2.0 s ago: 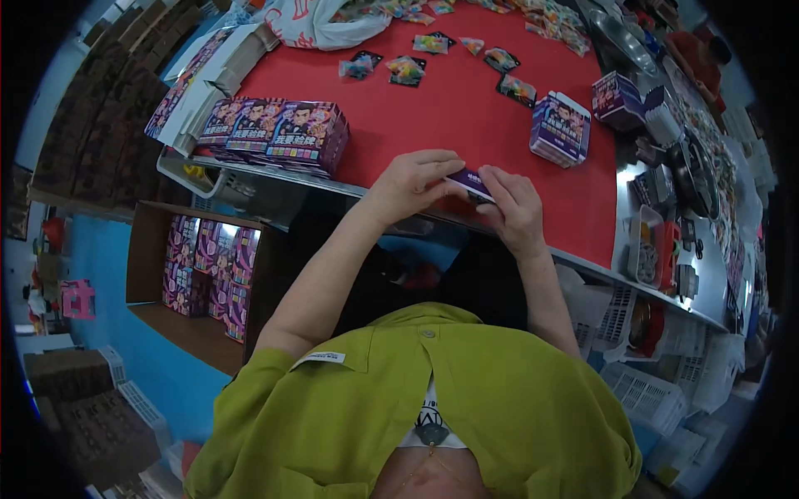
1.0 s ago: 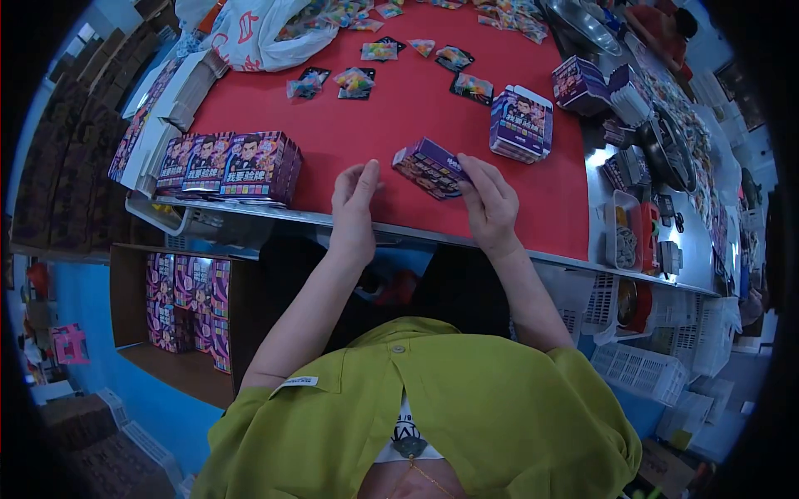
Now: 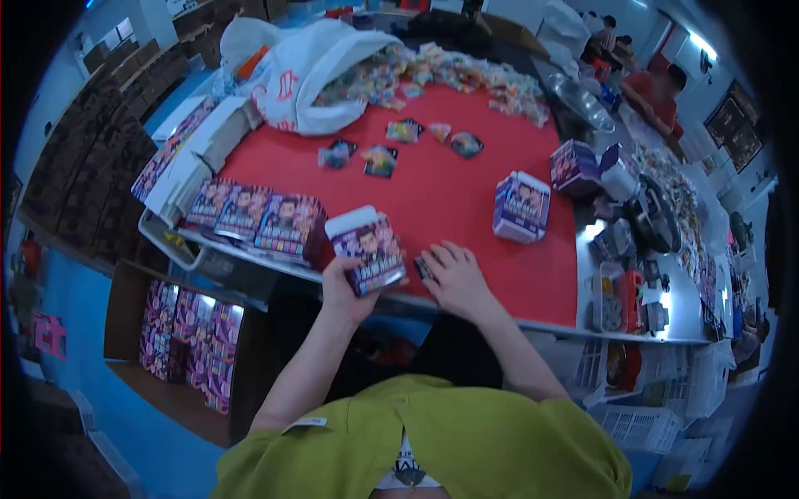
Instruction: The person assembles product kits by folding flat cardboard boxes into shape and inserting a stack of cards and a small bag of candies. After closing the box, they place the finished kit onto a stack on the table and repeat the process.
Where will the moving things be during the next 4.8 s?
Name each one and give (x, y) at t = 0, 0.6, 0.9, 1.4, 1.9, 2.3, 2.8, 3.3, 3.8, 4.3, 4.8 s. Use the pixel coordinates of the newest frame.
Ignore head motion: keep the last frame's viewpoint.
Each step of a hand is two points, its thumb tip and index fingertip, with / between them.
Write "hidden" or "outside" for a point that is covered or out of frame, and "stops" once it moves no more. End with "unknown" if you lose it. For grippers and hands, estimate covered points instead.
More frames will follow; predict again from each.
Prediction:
purple printed kit box: (368, 254) (380, 264) (372, 262) (414, 294) (424, 271) (426, 271) (423, 276) (421, 277) (421, 278) (370, 244) (364, 242)
candy bag with black cards: (424, 267) (433, 271) (434, 270) (442, 231) hidden hidden hidden hidden hidden hidden hidden
left hand: (355, 260)/(378, 229) (371, 265)/(392, 244) (374, 254)/(384, 244) (409, 272)/(435, 278) (428, 285)/(434, 258) (402, 252)/(419, 242) (413, 281)/(416, 262) (414, 270)/(414, 261) (408, 278)/(412, 269) (377, 244)/(376, 224) (373, 246)/(368, 224)
right hand: (427, 280)/(427, 252) (436, 267)/(454, 250) (435, 267)/(447, 249) (453, 213)/(452, 200) (429, 264)/(426, 255) (456, 259)/(452, 234) (445, 278)/(442, 263) (440, 274)/(435, 261) (439, 280)/(436, 268) (402, 232)/(401, 224) (511, 183)/(520, 177)

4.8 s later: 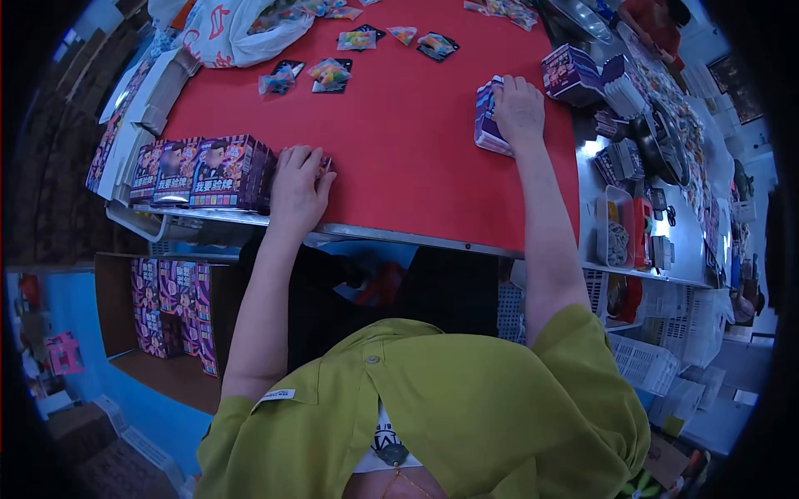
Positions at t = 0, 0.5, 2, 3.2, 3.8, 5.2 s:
purple printed kit box: (315, 173) (296, 181) stops
purple printed kit box: (499, 112) (405, 203) (405, 244) (417, 201) (411, 195) (385, 201)
left hand: (327, 175)/(318, 151) (416, 201)/(424, 164) (403, 199)/(396, 200) (360, 185)/(386, 190) (375, 177)/(388, 161) (349, 202)/(363, 178)
right hand: (495, 87)/(506, 81) (385, 140)/(394, 125) (434, 214)/(434, 192) (434, 218)/(442, 188) (431, 213)/(437, 182) (412, 188)/(410, 164)

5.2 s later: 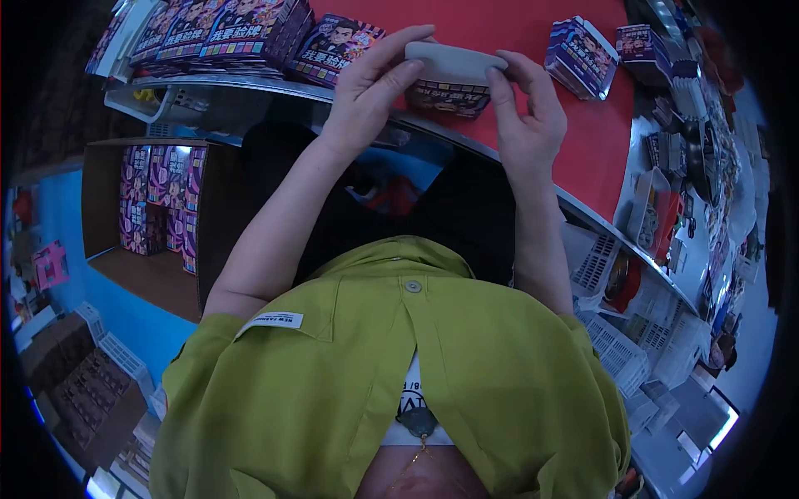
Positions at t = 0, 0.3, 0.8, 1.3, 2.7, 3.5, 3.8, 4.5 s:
purple printed kit box: (451, 85) (451, 95) (449, 95) (459, 102) outside (462, 73) (443, 91) (452, 91)
candy bag with black cards: hidden hidden hidden outside outside outside (479, 3) (474, 40)
left hand: (411, 70)/(436, 48) (428, 104)/(444, 80) (436, 86)/(438, 73) (434, 100)/(445, 88) outside (468, 59)/(479, 60) (452, 86)/(465, 79) (463, 118)/(473, 82)
right hand: (490, 77)/(494, 51) (478, 101)/(478, 83) (475, 94)/(474, 72) (484, 108)/(479, 86) outside outside outside (479, 39)/outside

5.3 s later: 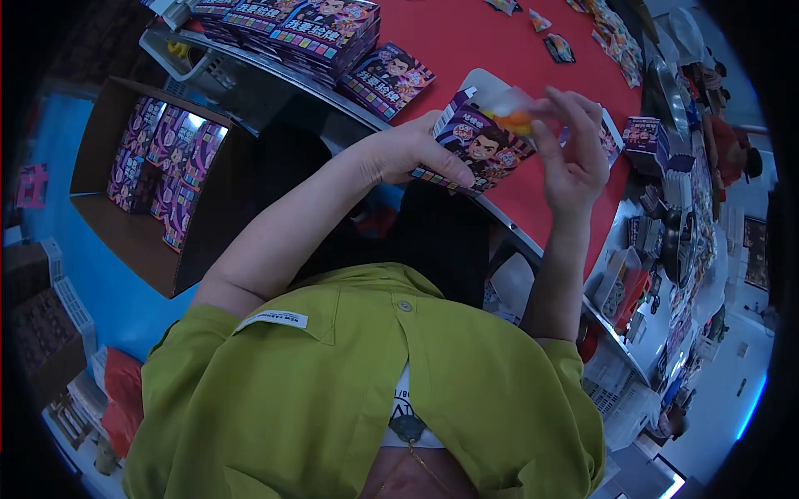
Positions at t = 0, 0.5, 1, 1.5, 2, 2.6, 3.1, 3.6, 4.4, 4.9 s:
purple printed kit box: (479, 146) (497, 158) (503, 151) (502, 155) (494, 163) (492, 171) (495, 161) (498, 129) (391, 68) (394, 74)
purple printed kit box: (608, 137) (608, 137) (608, 137) (608, 137) (608, 137) (608, 137) (608, 137) (608, 137) (594, 137) (557, 147)
candy bag with black cards: (512, 116) (533, 140) hidden hidden hidden hidden hidden hidden hidden hidden
left hand: (474, 182)/(489, 136) (479, 207)/(503, 166) (484, 193)/(509, 160) (493, 128)/(505, 114) (490, 133)/(513, 131) (494, 156)/(500, 150) (485, 145)/(502, 132) (485, 135)/(507, 104) (428, 79)/(440, 61) (547, 147)/(547, 109)
right hand: (525, 123)/(536, 95) (552, 142)/(559, 130) (519, 165)/(514, 149) (549, 176)/(564, 142) (522, 173)/(529, 156) (516, 176)/(518, 159) (516, 169)/(525, 152) (524, 127)/(528, 116) (591, 119)/(603, 123) (551, 103)/(575, 91)

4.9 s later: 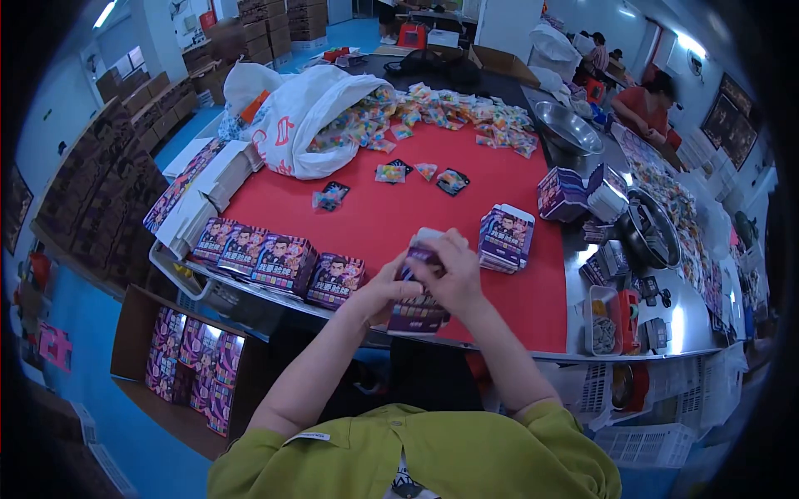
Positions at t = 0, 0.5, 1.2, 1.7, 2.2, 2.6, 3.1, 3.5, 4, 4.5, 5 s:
purple printed kit box: (419, 289) (412, 302) (430, 327) (440, 319) (444, 298) (437, 302) (437, 305) (437, 306) (439, 307) (379, 274) (374, 280)
left hand: (419, 291)/(428, 257) (417, 303)/(416, 287) (421, 292)/(422, 291) (422, 289)/(426, 282) (427, 286)/(435, 279) (428, 302)/(436, 290) (434, 300)/(434, 292) (434, 300)/(434, 295) (428, 308)/(431, 296) (363, 262)/(390, 252) (369, 281)/(381, 255)
right hand: (413, 260)/(422, 243) (432, 301)/(439, 289) (461, 301)/(455, 299) (455, 335)/(455, 314) (462, 303)/(457, 287) (453, 310)/(449, 296) (451, 306)/(448, 297) (453, 306)/(448, 300) (453, 312)/(447, 300) (426, 261)/(428, 239) (376, 175)/(391, 165)

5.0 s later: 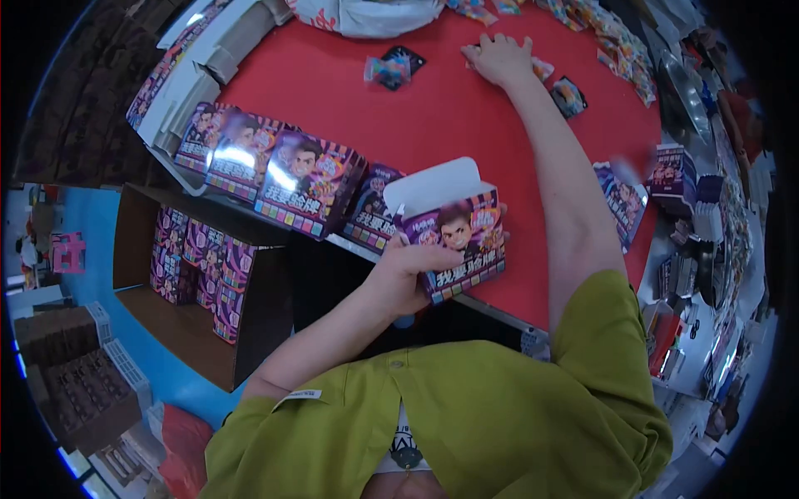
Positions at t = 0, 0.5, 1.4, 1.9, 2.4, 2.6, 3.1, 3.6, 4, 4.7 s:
purple printed kit box: (456, 243) (427, 274) (440, 298) (480, 339) (517, 301) (511, 283) (519, 295) (515, 303) (509, 305) (457, 228)
candy bag with black cards: (481, 57) (482, 267) (526, 260) (526, 259) hidden hidden hidden hidden hidden hidden
left hand: (455, 260)/(474, 199) (429, 294)/(442, 229) (449, 309)/(463, 263) (484, 350)/(510, 314) (512, 322)/(538, 272) (510, 303)/(527, 259) (504, 265)/(520, 251) (503, 302)/(513, 287) (510, 299)/(512, 289) (451, 250)/(466, 195)
right hand: (467, 51)/(489, 43) (470, 290)/(483, 239) (527, 265)/(542, 243) (533, 264)/(541, 243) (536, 300)/(530, 287) (527, 290)/(526, 275) (560, 292)/(562, 266) (529, 311)/(537, 300) (533, 307)/(534, 298) (452, 196)/(446, 187)

